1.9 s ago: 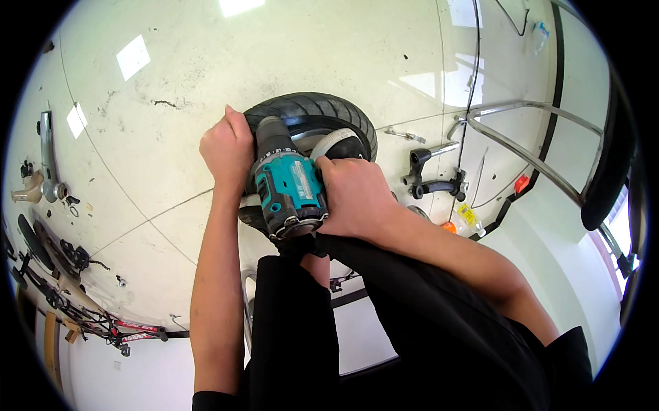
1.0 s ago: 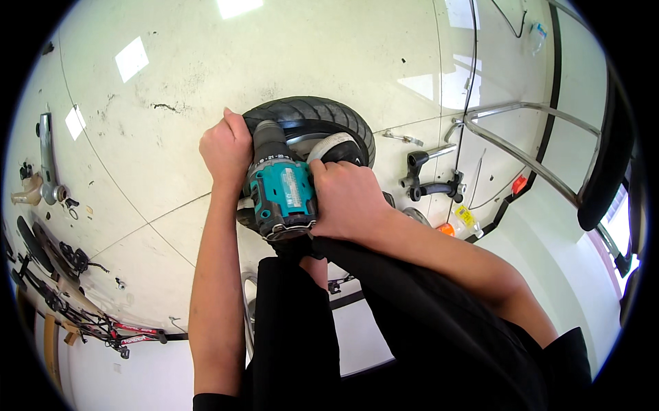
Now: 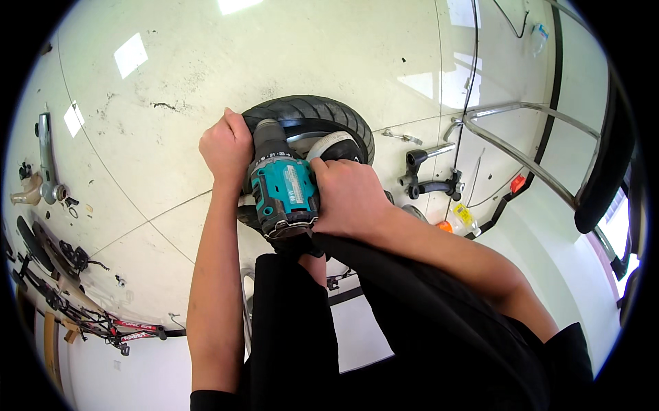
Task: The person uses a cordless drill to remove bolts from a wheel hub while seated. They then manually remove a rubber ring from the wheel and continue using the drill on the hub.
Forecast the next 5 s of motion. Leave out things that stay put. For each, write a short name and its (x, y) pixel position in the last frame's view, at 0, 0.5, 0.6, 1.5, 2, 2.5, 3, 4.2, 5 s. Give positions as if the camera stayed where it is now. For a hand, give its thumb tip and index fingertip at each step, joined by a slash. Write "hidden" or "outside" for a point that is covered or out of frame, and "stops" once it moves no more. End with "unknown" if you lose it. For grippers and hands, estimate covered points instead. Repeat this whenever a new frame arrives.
teal cordless drill: (283, 188) (279, 189) (281, 190) (281, 188) (278, 185) (276, 182) (280, 185) (347, 196) (336, 197)
right hand: (315, 210)/(322, 179) (317, 204)/(321, 178) (319, 202)/(322, 177) (320, 203)/(324, 176) (316, 201)/(318, 175) (311, 200)/(314, 175) (317, 203)/(320, 178) (389, 218)/(383, 192) (357, 223)/(375, 195)

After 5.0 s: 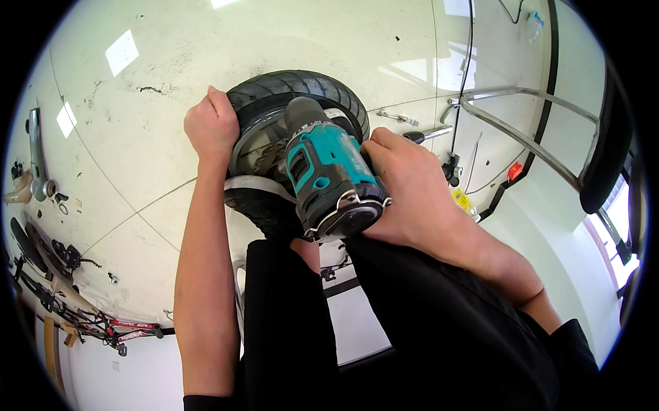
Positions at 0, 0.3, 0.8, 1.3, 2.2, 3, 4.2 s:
teal cordless drill: (329, 173) (325, 176) (327, 159) (317, 135) (323, 164) (324, 162) (337, 152)
left hand: (214, 89)/(223, 109) (215, 92)/(223, 116) (213, 94)/(221, 120) (212, 96)/(220, 122) (231, 80)/(228, 104) (242, 81)/(235, 107) (241, 78)/(237, 103)
right hand: (352, 201)/(371, 170) (350, 201)/(370, 164) (348, 187)/(367, 159) (346, 171)/(358, 152) (346, 179)/(354, 138) (346, 180)/(350, 131) (355, 168)/(362, 103)

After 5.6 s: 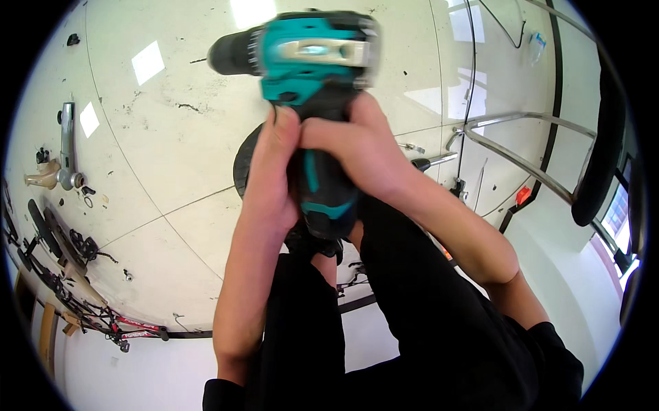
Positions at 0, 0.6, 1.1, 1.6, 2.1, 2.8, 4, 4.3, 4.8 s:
teal cordless drill: (309, 87) (186, 124) (138, 149) hidden hidden outside outside outside outside
black drill battery: (329, 224) (259, 163) (189, 184) hidden outside outside outside outside outside
left hand: (271, 102)/(317, 96) (186, 108)/(205, 108) (130, 140)/(150, 127) unknown
right hand: (299, 133)/(294, 114) (234, 198)/(261, 190) (157, 212)/(200, 217) unknown

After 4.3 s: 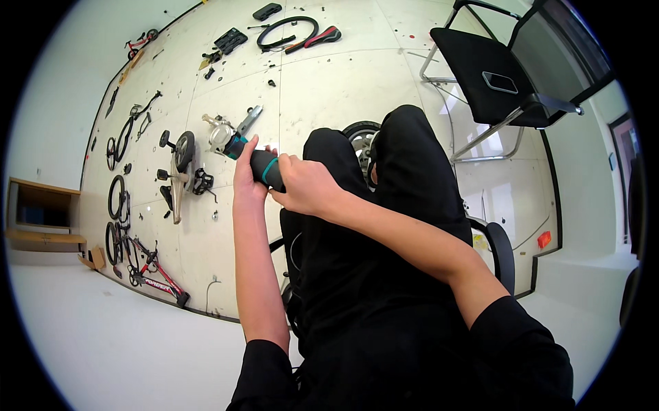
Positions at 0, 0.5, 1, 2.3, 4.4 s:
teal cordless drill: (240, 149) (238, 128) (250, 124) (266, 110) (288, 200)
black drill battery: (276, 175) (267, 144) (295, 151) (298, 146) (463, 138)
left hand: (254, 140)/(256, 148) (260, 118)/(259, 122) (261, 122)/(269, 119) (281, 110)/(282, 113) (287, 200)/(295, 205)
right hand: (273, 192)/(287, 172) (271, 162)/(286, 144) (285, 147)/(296, 161) (289, 124)/(291, 142) (471, 130)/(461, 145)

